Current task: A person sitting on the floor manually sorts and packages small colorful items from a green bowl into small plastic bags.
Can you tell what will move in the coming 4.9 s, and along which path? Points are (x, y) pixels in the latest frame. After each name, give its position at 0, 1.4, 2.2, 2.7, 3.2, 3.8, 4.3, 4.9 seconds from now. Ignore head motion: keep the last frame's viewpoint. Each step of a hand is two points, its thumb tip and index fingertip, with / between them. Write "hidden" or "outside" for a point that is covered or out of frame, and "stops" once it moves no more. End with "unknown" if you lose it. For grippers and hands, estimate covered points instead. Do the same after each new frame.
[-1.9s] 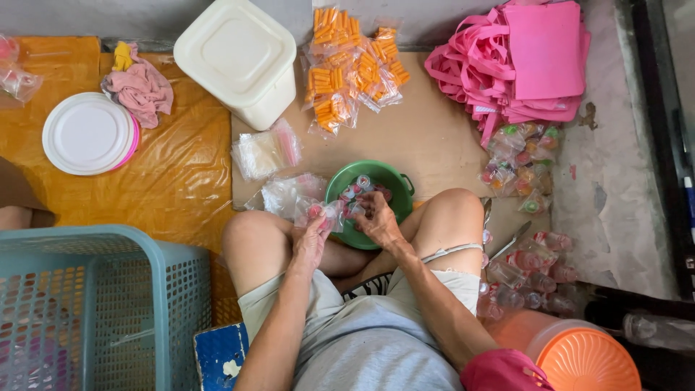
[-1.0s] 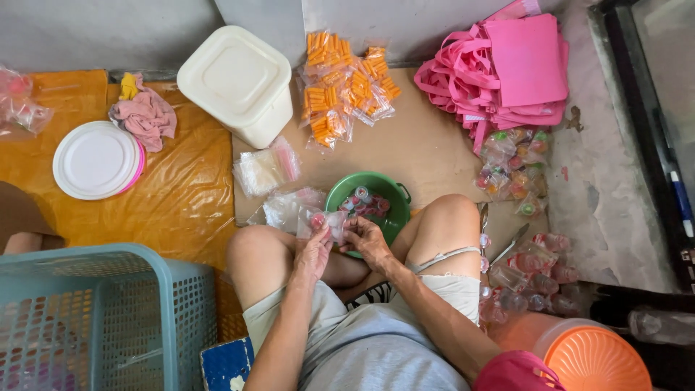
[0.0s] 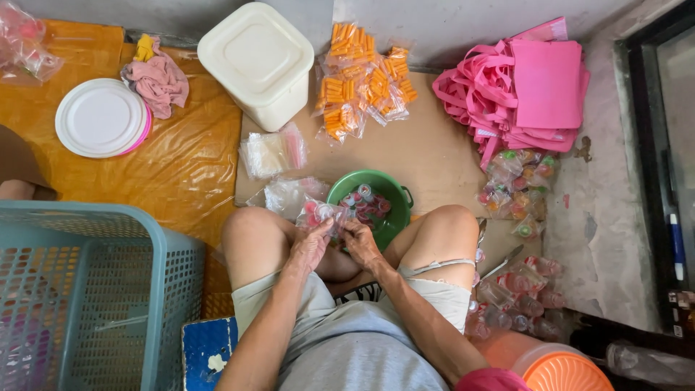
small clear zip bag of jelly cups: (323, 217) (342, 224) (340, 226) (339, 226) (339, 228) stops
left hand: (335, 223)/(328, 212) (351, 230)/(340, 213) (334, 218)/(336, 226) (330, 213)/(334, 222) (334, 214)/(339, 221) (337, 217)/(341, 222) (337, 217)/(340, 225) (336, 221)/(326, 214)
right hand: (339, 233)/(332, 232) (358, 212)/(368, 203) (353, 217)/(361, 206) (353, 217)/(361, 206) (348, 219)/(358, 208) (347, 221)/(356, 209) stops

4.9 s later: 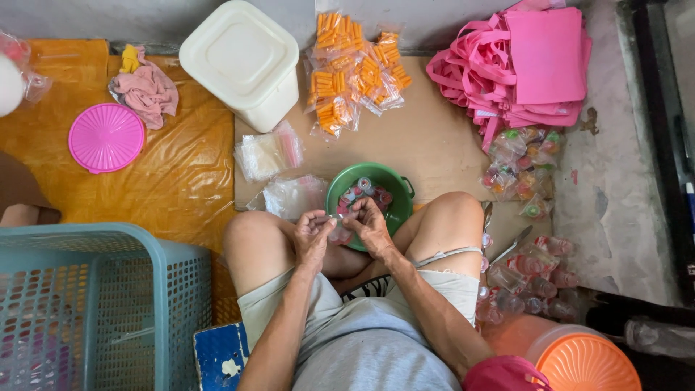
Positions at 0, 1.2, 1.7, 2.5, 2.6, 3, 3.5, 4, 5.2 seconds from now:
small clear zip bag of jelly cups: (339, 229) (354, 213) (516, 180) stops
small clear zip bag: hidden hidden hidden hidden (299, 192) (341, 224) (336, 215) (328, 213) (319, 213)
left hand: (334, 219)/(323, 212) (341, 214)/(340, 213) (310, 202)/(301, 203) (308, 208)/(304, 203) (309, 203)/(304, 203) (339, 223)/(342, 211) (354, 234)/(341, 223) (334, 214)/(326, 218) (340, 209)/(333, 209)
right hand: (342, 220)/(351, 209) (363, 216)/(367, 205) (500, 204)/(516, 208) (450, 209)/(474, 197) (451, 208)/(475, 195) (358, 224)/(361, 204) (354, 224)/(355, 218) (367, 220)/(368, 219) (342, 215)/(337, 207)

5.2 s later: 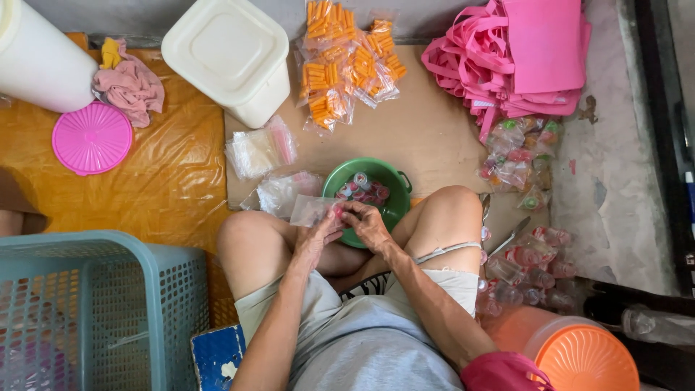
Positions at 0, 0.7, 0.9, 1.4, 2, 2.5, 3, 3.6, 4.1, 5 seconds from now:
small red jelly cup: (338, 210) (324, 209) (318, 206) (319, 203) (319, 207) (319, 208) (315, 208) (309, 207) (312, 214) (304, 210)
left hand: (337, 209)/(330, 208) (332, 213)/(323, 207) (329, 212)/(320, 205) (324, 207)/(320, 203) (323, 209)/(322, 205) (329, 214)/(318, 200) (332, 218)/(320, 205) (324, 211)/(322, 206) (310, 205)/(307, 203) (318, 209)/(311, 204)
right hand: (339, 214)/(334, 206) (336, 220)/(331, 218) (365, 197)/(365, 192) (367, 220)/(371, 217) (336, 217)/(338, 208) (334, 230)/(331, 229) (334, 232)/(329, 233) (332, 231)/(323, 231) (345, 212)/(337, 206) (354, 212)/(353, 200)

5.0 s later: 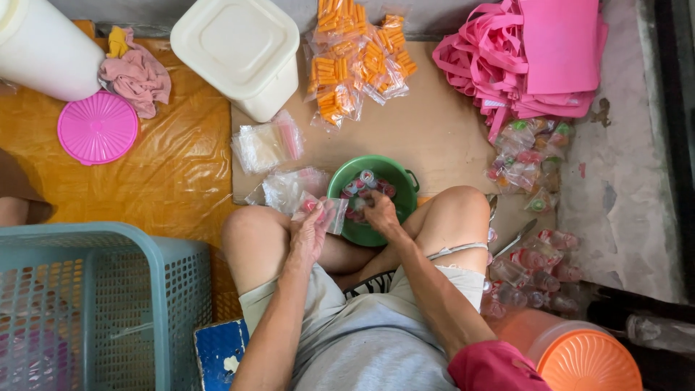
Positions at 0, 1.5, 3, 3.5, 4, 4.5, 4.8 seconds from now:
right hand: (359, 210)/(358, 197) (345, 214)/(341, 211) (359, 214)/(361, 210) (360, 206)/(371, 197) (354, 209)/(354, 208) (341, 216)/(342, 216) (335, 225)/(343, 215)

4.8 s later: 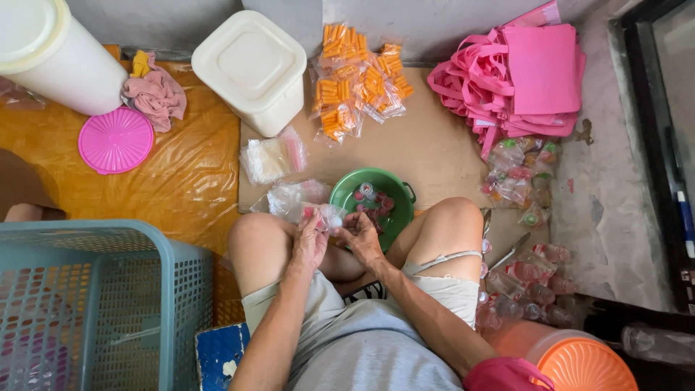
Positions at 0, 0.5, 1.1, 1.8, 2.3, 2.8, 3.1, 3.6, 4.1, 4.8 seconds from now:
small clear zip bag: (323, 217) (327, 217) (329, 220) (332, 218) (341, 219) (347, 228) (341, 224) (336, 222) (338, 221) (339, 234)
left hand: (319, 210)/(317, 209) (322, 212)/(320, 211) (330, 214)/(323, 206) (322, 212)/(321, 210) (338, 215)/(331, 211) (357, 230)/(346, 221) (353, 222)/(344, 216) (344, 219)/(337, 214) (347, 222)/(340, 216) (339, 214)/(339, 216)
right hand: (334, 230)/(343, 221) (335, 224)/(344, 219) (343, 230)/(340, 229) (344, 223)/(341, 223) (355, 214)/(354, 215) (359, 211)/(366, 202) (353, 217)/(359, 207) (345, 221)/(350, 211) (341, 231)/(346, 222) (351, 216)/(349, 218)

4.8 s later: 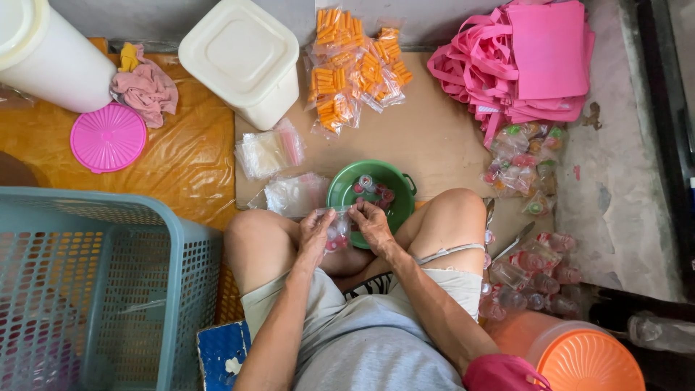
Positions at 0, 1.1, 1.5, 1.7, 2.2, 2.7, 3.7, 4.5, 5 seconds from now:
left hand: (336, 210)/(337, 211) (341, 212)/(340, 213) (342, 215)/(338, 214) (344, 216)/(336, 212) (338, 218)/(324, 212) (328, 216)/(317, 213) (341, 221)/(330, 213) (338, 220)/(328, 218) (330, 214)/(319, 217)

